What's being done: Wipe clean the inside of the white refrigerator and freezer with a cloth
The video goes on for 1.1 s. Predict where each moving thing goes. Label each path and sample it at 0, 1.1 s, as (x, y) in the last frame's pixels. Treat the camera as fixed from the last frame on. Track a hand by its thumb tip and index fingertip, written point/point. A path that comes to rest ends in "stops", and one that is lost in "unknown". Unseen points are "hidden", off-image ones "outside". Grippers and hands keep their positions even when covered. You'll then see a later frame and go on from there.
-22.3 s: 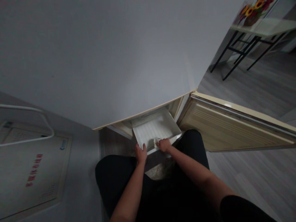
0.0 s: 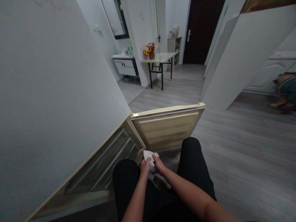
white cleaning cloth: (150, 158) (166, 151)
left hand: (151, 158)/(151, 157) (161, 163)/(164, 156)
right hand: (151, 153)/(147, 155) (172, 150)/(167, 148)

